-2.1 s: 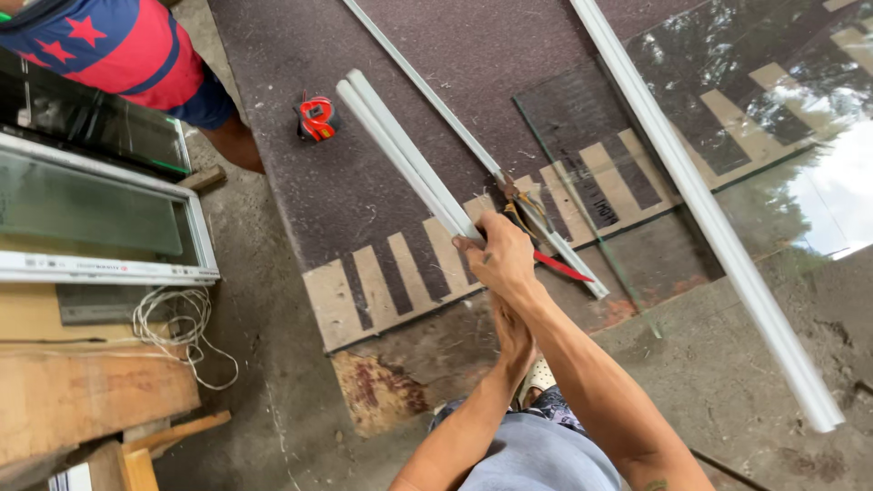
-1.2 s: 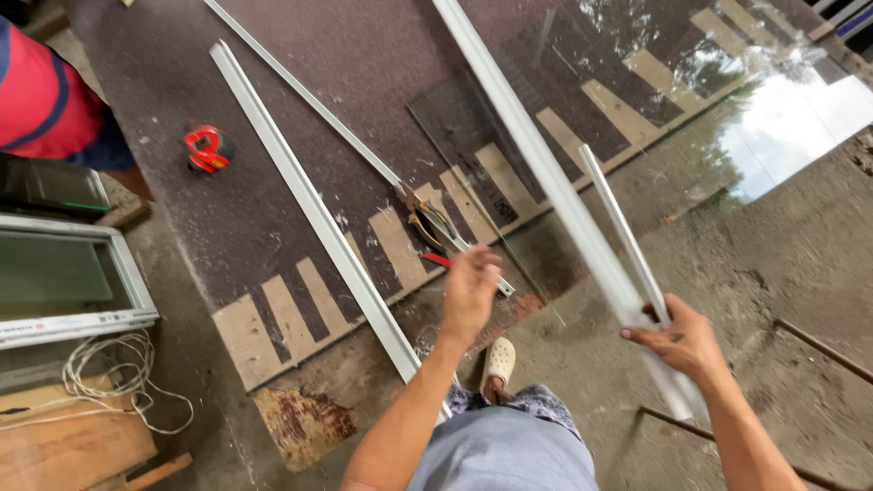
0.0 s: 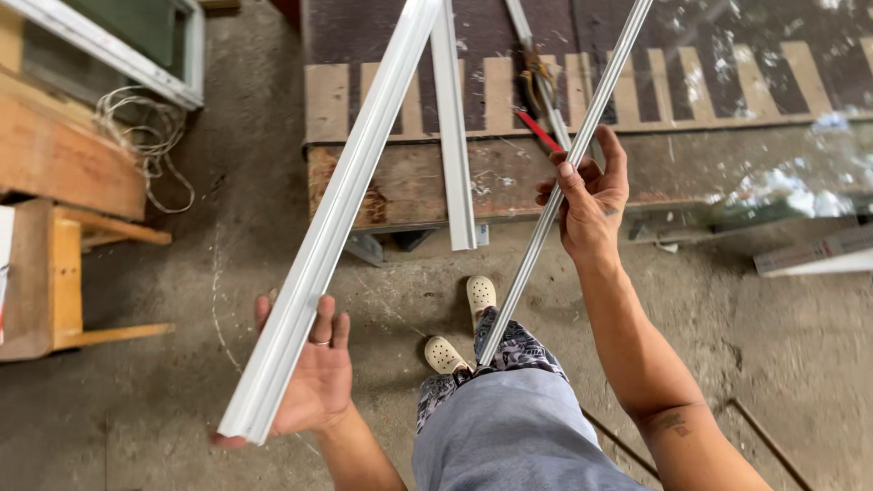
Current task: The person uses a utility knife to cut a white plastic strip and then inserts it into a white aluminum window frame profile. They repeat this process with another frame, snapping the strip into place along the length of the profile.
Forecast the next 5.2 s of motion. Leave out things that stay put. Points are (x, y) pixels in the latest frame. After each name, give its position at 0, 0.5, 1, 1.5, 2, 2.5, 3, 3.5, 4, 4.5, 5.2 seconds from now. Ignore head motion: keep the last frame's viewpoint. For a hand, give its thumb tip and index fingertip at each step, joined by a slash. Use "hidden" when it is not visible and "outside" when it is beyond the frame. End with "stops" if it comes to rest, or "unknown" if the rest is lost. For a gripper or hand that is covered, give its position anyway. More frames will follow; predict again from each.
long white aluminum frame profile: (366, 150) (276, 182) (275, 312) (330, 245) (337, 255) (255, 353) (235, 405) (196, 444) outside (217, 464) (244, 444)
short white plastic strip: (566, 177) (497, 163) (293, 190) (314, 240) (320, 252) (250, 327) (256, 350) (235, 377) (254, 381) (271, 357) (303, 333)
left hand: (213, 447)/(262, 301) (218, 395)/(179, 391) (261, 433)/(189, 418) (260, 401)/(206, 416) (270, 413)/(206, 432) (240, 423)/(179, 437) outside outside outside outside outside
right hand: (566, 168)/(598, 127) (478, 88)/(472, 74) (359, 144)/(339, 141) (368, 185)/(338, 185) (374, 189)/(345, 174) (272, 361)/(276, 371) (260, 356)/(256, 374) (248, 393)/(237, 397) (230, 486)/(218, 485) (280, 469)/(236, 430) (283, 445)/(264, 430)

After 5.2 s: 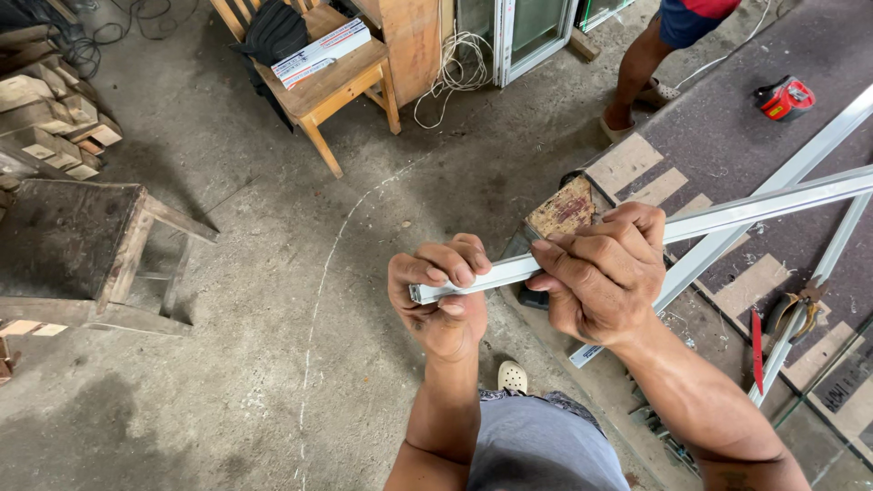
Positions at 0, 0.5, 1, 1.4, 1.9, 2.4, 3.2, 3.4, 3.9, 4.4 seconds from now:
long white aluminum frame profile: (696, 224) (684, 219) (705, 204) (686, 203) (651, 215) (674, 214) (604, 229) (596, 236) (624, 223) (608, 225)
short white plastic strip: (655, 229) (644, 222) (649, 212) (633, 213) (603, 222) (621, 223) (561, 236) (554, 244) (576, 229) (564, 235)
left hand: (458, 312)/(438, 280) (508, 290)/(488, 262) (498, 293)/(474, 269) (496, 288)/(471, 243) (519, 273)/(494, 252) (521, 286)/(493, 261) (489, 295)/(463, 263) (394, 304)/(394, 285) (372, 314)/(408, 264) (387, 317)/(418, 288)
right hand: (522, 273)/(537, 253) (517, 263)/(527, 252) (549, 255)/(564, 233) (542, 245)/(549, 233) (534, 248)/(540, 240) (550, 255)/(567, 240) (540, 252)/(543, 235) (541, 236)/(543, 228) (537, 259)/(527, 238) (515, 282)/(520, 258)

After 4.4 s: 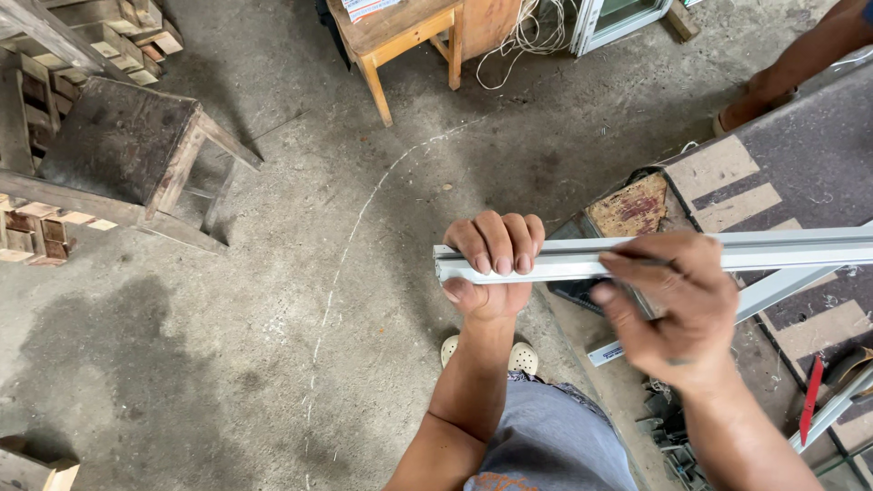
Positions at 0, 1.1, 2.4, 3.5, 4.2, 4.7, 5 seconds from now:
long white aluminum frame profile: (730, 252) (708, 272) (823, 270) (747, 257) (778, 253) (784, 241) (796, 247)
short white plastic strip: (668, 251) (696, 261) (763, 266) (699, 254) (709, 253) (715, 241) (716, 249)
left hand: (447, 298)/(482, 273) (497, 297)/(507, 267) (461, 315)/(476, 292) (510, 285)/(492, 255) (521, 286)/(501, 260) (529, 267)/(504, 238) (537, 275)/(512, 247)
right hand: (591, 288)/(605, 265) (561, 253)/(582, 259) (571, 278)/(592, 268) (547, 278)/(577, 244) (577, 257)/(593, 254) (612, 271)/(641, 216) (615, 254)/(635, 235)

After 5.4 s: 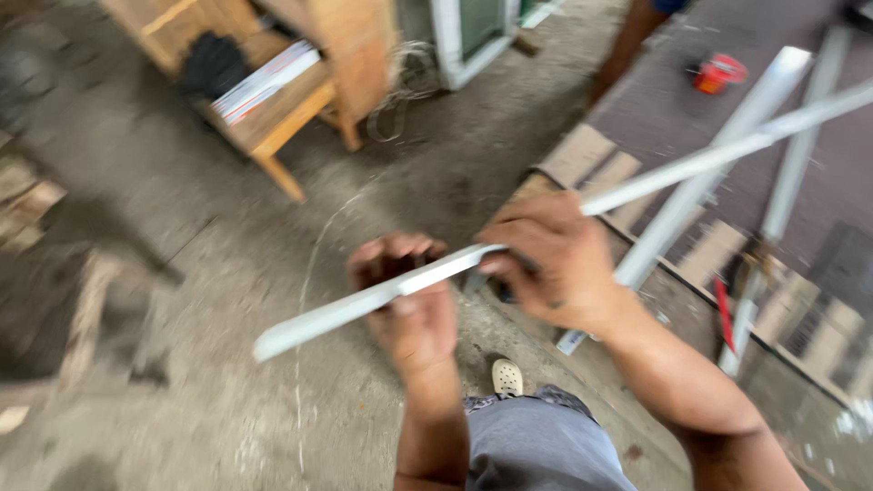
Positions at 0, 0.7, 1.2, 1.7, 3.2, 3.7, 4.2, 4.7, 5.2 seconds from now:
long white aluminum frame profile: (607, 200) (570, 196) (569, 198) (588, 201) (565, 195) (502, 260) (522, 251) (535, 250) (532, 246)
short white plastic strip: (580, 209) (773, 261) outside outside hidden hidden hidden hidden hidden
long white plastic strip: (788, 184) (788, 184) (788, 184) (788, 184) hidden (510, 239) (517, 235) (536, 241) (536, 237)
yellow-handled pliers: (753, 262) (753, 262) (753, 262) (719, 239) (709, 244) stops
left hand: (408, 310)/(379, 260) (366, 277)/(365, 264) (363, 282)/(358, 273) (370, 274)/(365, 264) (325, 312)/(352, 272) (380, 283)/(369, 280) (381, 283)/(379, 276) (392, 294)/(379, 284) (394, 296)/(382, 278)
right hand: (481, 264)/(485, 239) (692, 276)/(667, 268) (818, 314)/(810, 300) (724, 276)/(760, 263) unknown

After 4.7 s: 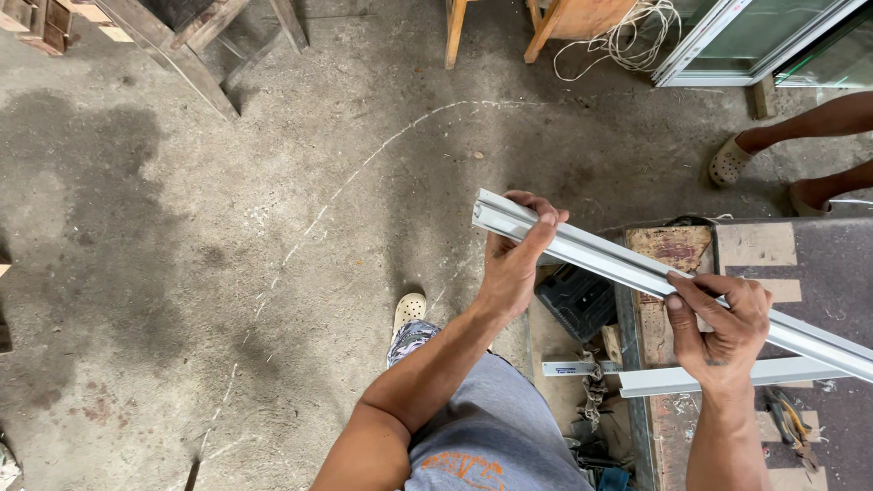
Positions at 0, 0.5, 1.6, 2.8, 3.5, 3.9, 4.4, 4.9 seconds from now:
long white aluminum frame profile: (709, 303) (713, 298) (817, 303) outside outside outside outside (863, 326)
long white plastic strip: (709, 295) (712, 291) (820, 282) outside outside outside outside outside
left hand: (550, 220)/(540, 201) (557, 224)/(551, 199) (637, 264)/(630, 209) (620, 274)/(619, 246) (590, 294)/(605, 234) (578, 260)/(578, 227) (580, 266)/(576, 230) (615, 259)/(606, 227)
right hand: (670, 295)/(675, 280) (669, 309)/(695, 286) (662, 271)/(668, 277) (655, 256)/(690, 260) (630, 276)/(658, 267) (647, 292)/(717, 251) (662, 280)/(708, 261) (653, 281)/(715, 246)

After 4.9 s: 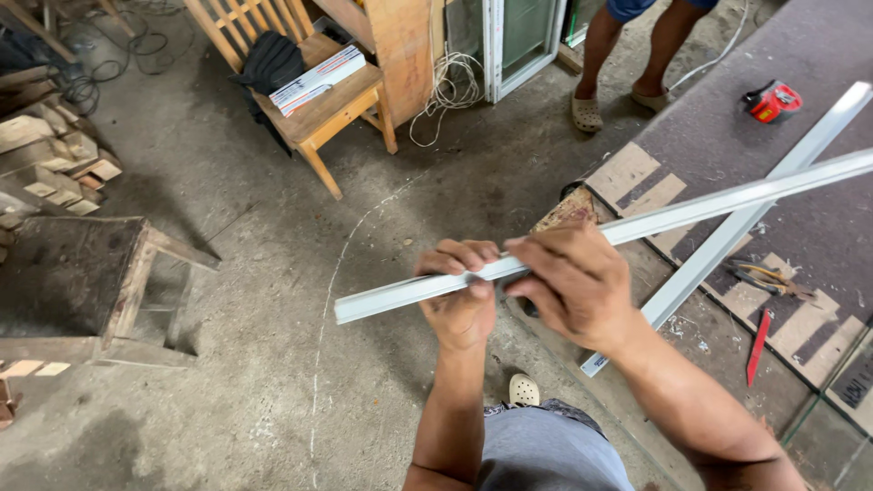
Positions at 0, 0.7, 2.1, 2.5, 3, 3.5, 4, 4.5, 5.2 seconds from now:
long white aluminum frame profile: (641, 225) (640, 229) (573, 241) (577, 241) (556, 260) (534, 269) (565, 255) (634, 289) (765, 411)
long white plastic strip: (641, 221) (640, 225) (572, 237) (577, 239) (555, 257) (535, 270) (565, 255) (634, 289) (765, 411)
left hand: (483, 289)/(461, 273) (519, 281)/(485, 267) (534, 277)/(503, 253) (517, 277)/(492, 260) (515, 278)/(473, 243) (506, 266)/(468, 244) (475, 275)/(466, 264) (486, 359)/(475, 331) (474, 468)/(481, 455)
right hand: (508, 290)/(521, 242) (521, 265)/(532, 251) (537, 253)/(541, 237) (542, 261)/(546, 241) (547, 266)/(541, 250) (551, 276)/(551, 262) (574, 302)/(584, 286) (582, 316)/(572, 301) (782, 414)/(758, 400)

